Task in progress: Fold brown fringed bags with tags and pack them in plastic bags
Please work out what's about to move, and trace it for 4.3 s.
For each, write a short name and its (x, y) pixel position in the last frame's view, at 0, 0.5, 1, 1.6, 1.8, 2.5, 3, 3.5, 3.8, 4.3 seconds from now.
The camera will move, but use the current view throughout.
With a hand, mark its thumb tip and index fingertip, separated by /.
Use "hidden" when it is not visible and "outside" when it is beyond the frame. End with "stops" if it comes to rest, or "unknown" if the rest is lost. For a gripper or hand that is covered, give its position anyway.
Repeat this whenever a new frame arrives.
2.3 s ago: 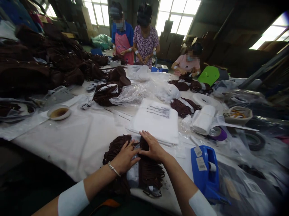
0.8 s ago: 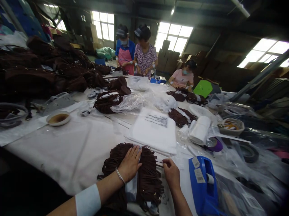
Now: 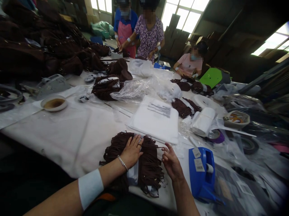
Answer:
left hand: (142, 151)/(143, 140) (141, 151)/(147, 142) (123, 182)/(128, 164) (94, 177)/(95, 177) (93, 168)/(98, 160) (123, 155)/(128, 143) (111, 153)/(110, 147) (122, 154)/(121, 150) (120, 151)/(121, 148) (97, 148)/(97, 145)
right hand: (168, 152)/(168, 144) (149, 147)/(149, 141) (141, 160)/(141, 147) unknown

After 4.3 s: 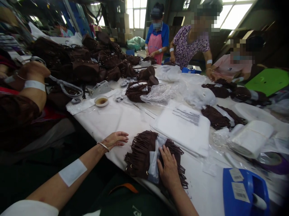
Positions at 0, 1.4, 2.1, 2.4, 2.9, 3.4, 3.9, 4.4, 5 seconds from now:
left hand: (128, 138)/(128, 136) (145, 140)/(146, 137) (158, 150)/(161, 142) (159, 149)/(161, 142) (162, 152)/(165, 144) (161, 134)/(163, 132) (153, 134)/(152, 133) (161, 140)/(161, 131) (168, 156)/(168, 144)
right hand: (160, 161)/(160, 148) (160, 161)/(160, 149) (164, 156)/(165, 143) (194, 164)/(193, 157) (179, 151)/(179, 155) (170, 139)/(169, 136) (182, 146)/(182, 148) (183, 152)/(182, 149) (183, 164)/(183, 168)

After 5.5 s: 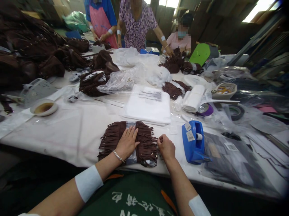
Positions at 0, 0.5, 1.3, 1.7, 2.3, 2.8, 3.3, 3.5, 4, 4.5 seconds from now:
brown fringed bag with wrapped strap: (130, 144) (129, 144) (129, 145) (129, 145) (129, 145) (127, 145) (128, 147) (127, 148) (123, 142) (136, 140)
left hand: (140, 143)/(138, 130) (139, 142)/(138, 130) (140, 142)/(139, 131) (144, 153)/(145, 144) (143, 153)/(145, 145) (133, 152)/(137, 150) (119, 126)/(119, 123) (132, 124)/(125, 126) (122, 118)/(116, 123) (133, 112)/(129, 117)
right hand: (161, 140)/(161, 141) (155, 147)/(156, 149) (156, 146)/(159, 150) (161, 141)/(160, 147) (168, 139)/(167, 140) (156, 140)/(157, 133) (136, 171)/(130, 173) (138, 164)/(132, 164) (142, 149)/(140, 143) (149, 153)/(150, 140)

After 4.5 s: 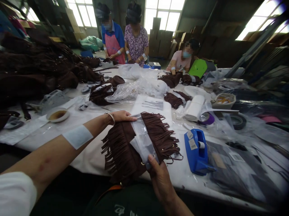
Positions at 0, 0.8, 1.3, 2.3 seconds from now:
brown fringed bag with wrapped strap: (140, 145) (145, 148) (145, 147) (146, 151)
left hand: (138, 119)/(133, 123) (119, 150)/(122, 146) (146, 140)/(150, 132) (114, 151)/(114, 149)
right hand: (152, 155)/(152, 145) (148, 152)/(150, 138) (153, 136)/(156, 127) (168, 138)/(169, 133)

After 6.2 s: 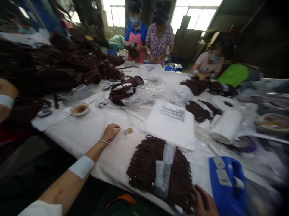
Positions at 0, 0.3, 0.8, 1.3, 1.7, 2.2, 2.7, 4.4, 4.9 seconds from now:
brown fringed bag with wrapped strap: (162, 172) (161, 167) stops
brown paper hang tag with string: (128, 131) (153, 145) (192, 205) (179, 169) (179, 169) (178, 169) (179, 170) hidden hidden
left hand: (120, 129)/(119, 130) (149, 151)/(146, 150) outside/(180, 213) (199, 210)/(196, 210) (194, 209)/(194, 211) (193, 208)/(194, 210) (194, 209)/(194, 210) (193, 204)/(187, 198) unknown

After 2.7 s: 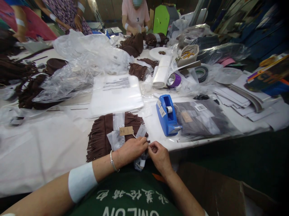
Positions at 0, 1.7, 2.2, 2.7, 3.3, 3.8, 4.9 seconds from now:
brown paper hang tag with string: (126, 131) hidden hidden (142, 145) (143, 149) (139, 149) hidden
left hand: (143, 148)/(144, 148) (148, 145)/(141, 144) unknown

